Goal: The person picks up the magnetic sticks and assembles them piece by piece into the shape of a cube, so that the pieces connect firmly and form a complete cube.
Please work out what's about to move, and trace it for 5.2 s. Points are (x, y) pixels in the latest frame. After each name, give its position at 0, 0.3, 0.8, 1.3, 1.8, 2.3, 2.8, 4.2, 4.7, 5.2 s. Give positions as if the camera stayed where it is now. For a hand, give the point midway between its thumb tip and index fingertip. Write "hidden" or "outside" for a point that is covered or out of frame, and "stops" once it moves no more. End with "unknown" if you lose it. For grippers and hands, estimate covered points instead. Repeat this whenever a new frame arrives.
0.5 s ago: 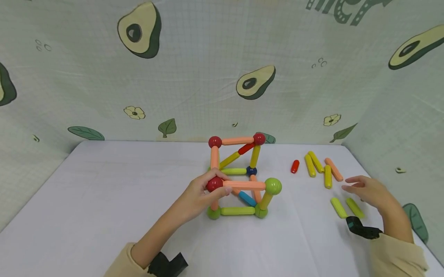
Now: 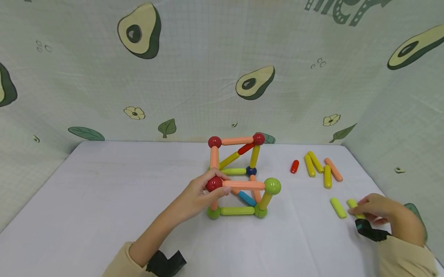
short lime green magnetic stick: (331, 194) (319, 187) (301, 177) (229, 209) (228, 196) stops
long yellow magnetic stick: (327, 176) (327, 176) (327, 176) (327, 176) (327, 176) (327, 176) (327, 176) hidden (314, 170) (295, 194)
left hand: (231, 188) (228, 185) (222, 183) stops

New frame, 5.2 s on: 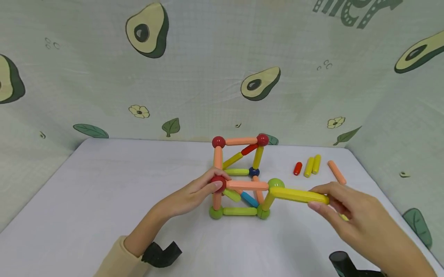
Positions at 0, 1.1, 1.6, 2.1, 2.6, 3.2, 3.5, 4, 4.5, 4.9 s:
magnetic stick and ball cube frame: (243, 178) (243, 179) (243, 178) (243, 178) (242, 178) (239, 180) (233, 183) (225, 182) stops
short lime green magnetic stick: (232, 195) (232, 195) (232, 195) (232, 195) (231, 194) (225, 193) (210, 189) (198, 185) stops
long yellow magnetic stick: (299, 196) (250, 207) (247, 204) (249, 204) (249, 204) (245, 207) (228, 208) (213, 207) stops
left hand: (227, 183) (227, 183) (226, 183) (226, 185) (227, 189) (219, 187) (205, 179) (194, 170) (179, 187) (192, 215)
right hand: (313, 204) (258, 217) (256, 212) (256, 217) (271, 210) (263, 223) (248, 234) (262, 197) (258, 175) (257, 182)

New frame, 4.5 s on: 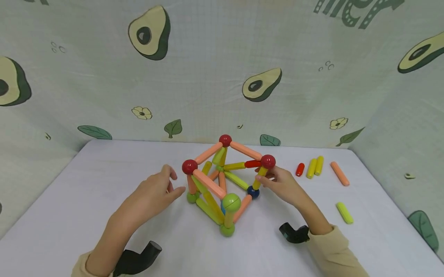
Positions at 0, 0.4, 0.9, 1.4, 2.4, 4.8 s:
short lime green magnetic stick: (199, 185) (199, 185) (232, 156) (233, 156) (232, 154) (231, 151)
long yellow magnetic stick: (214, 208) (213, 208) (213, 166) (214, 165) (214, 164) (213, 161)
long yellow magnetic stick: (312, 168) (312, 168) (312, 168) (312, 168) (312, 168) (308, 160)
left hand: (180, 188) (194, 216) (195, 191) (207, 173) (208, 172) (203, 186)
right hand: (259, 176) (258, 183) (253, 207) (252, 197) (250, 190) (317, 174)

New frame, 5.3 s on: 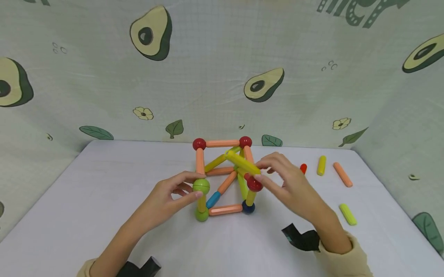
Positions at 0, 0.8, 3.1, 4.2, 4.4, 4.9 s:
long yellow magnetic stick: (243, 164) (230, 185) stops
long salmon pink magnetic stick: (343, 175) (343, 175) hidden (218, 206) stops
right hand: (259, 174) (248, 187) unknown

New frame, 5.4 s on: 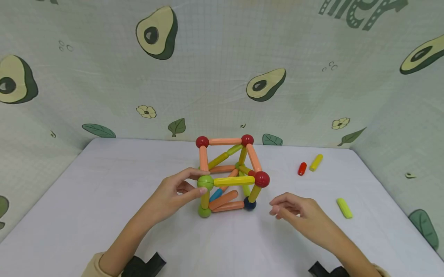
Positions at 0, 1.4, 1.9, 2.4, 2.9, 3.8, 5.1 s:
short lime green magnetic stick: (345, 208) (323, 202) (285, 198) (252, 194) (246, 192) (253, 198) (244, 191)
right hand: (275, 210) (326, 208) (288, 202) (254, 201) (247, 197) (252, 203) (249, 194)

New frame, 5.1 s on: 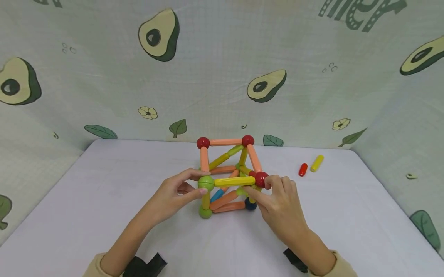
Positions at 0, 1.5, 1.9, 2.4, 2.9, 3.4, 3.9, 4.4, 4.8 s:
magnetic stick and ball cube frame: (230, 176) (236, 179) (244, 184) stops
short lime green magnetic stick: (245, 191) (259, 199) stops
long yellow magnetic stick: (317, 163) (317, 163) (305, 161) (283, 157) (242, 170) stops
left hand: (208, 186) (207, 162) (216, 168) (218, 168) stops
right hand: (250, 194) (321, 171) unknown

